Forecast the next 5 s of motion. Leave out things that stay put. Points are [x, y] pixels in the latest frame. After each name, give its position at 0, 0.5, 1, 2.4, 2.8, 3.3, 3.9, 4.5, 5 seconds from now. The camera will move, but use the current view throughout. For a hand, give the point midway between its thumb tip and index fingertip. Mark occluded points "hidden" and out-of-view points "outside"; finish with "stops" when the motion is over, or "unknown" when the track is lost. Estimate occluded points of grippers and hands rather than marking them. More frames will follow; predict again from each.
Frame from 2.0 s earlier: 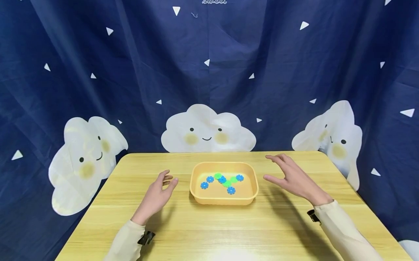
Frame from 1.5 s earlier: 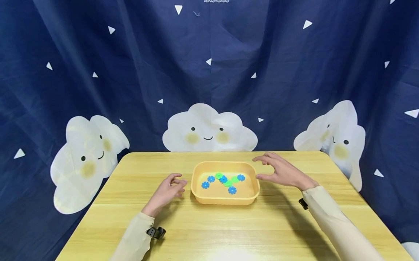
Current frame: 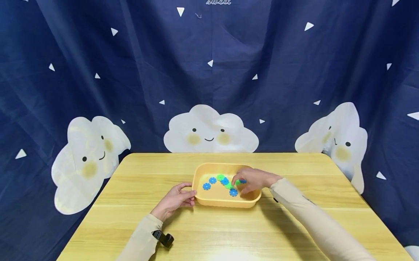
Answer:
blue plastic snowflake disc: [234, 192] [234, 192] [234, 193] [234, 194] [233, 194] [234, 190] [234, 185] [233, 183] [230, 187]

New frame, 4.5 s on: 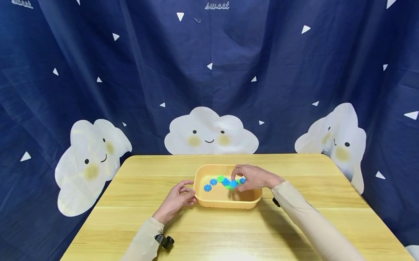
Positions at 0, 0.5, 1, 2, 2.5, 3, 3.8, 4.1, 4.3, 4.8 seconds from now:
blue plastic snowflake disc: [234, 184] [231, 187] [225, 194] [210, 207] [204, 213] [198, 220] [198, 228] [201, 230] stops
right hand: [234, 186] [231, 189] [224, 196] [209, 210] [203, 216] [198, 223] [198, 232] [200, 234] [200, 234] [200, 231]

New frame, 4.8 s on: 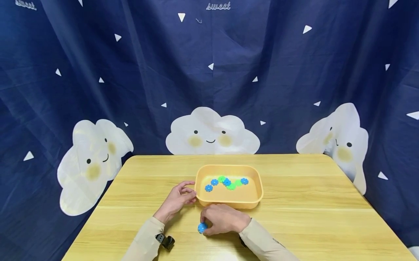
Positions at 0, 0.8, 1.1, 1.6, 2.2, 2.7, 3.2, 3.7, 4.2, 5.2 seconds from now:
right hand: [201, 231] [201, 232] [198, 233] [199, 223] [211, 199] [229, 181] [230, 180] [227, 185] [226, 186] [228, 188]

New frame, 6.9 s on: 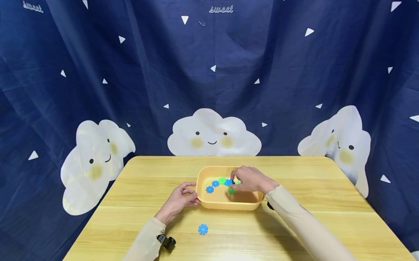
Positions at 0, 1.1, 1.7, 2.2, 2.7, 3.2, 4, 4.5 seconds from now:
blue plastic snowflake disc: [229, 183] [233, 190] [235, 195] [231, 204] [226, 209] [223, 214] [218, 224] [216, 228]
right hand: [229, 185] [233, 194] [235, 200] [229, 207] [225, 212] [222, 217] [217, 227] [215, 232]

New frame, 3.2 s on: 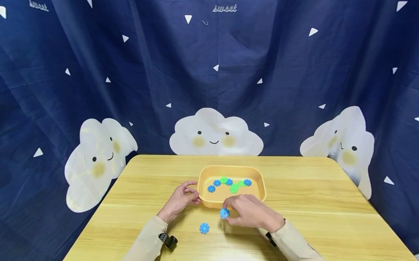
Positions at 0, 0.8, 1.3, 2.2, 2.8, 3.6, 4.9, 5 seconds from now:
blue plastic snowflake disc: [225, 213] [219, 223] [217, 228] stops
right hand: [223, 216] [218, 226] [217, 231] [214, 233] [214, 231] [221, 213] [233, 182] [233, 181]

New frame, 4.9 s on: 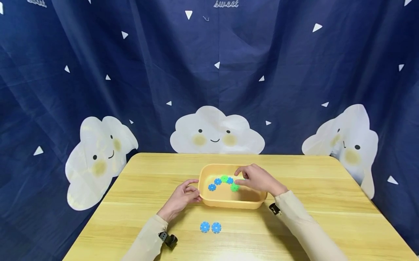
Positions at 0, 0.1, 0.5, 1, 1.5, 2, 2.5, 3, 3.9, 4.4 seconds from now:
right hand: [234, 181] [234, 180] [230, 177] [228, 176] [231, 180] [232, 184] [232, 185] [232, 184] [231, 186] [232, 189]

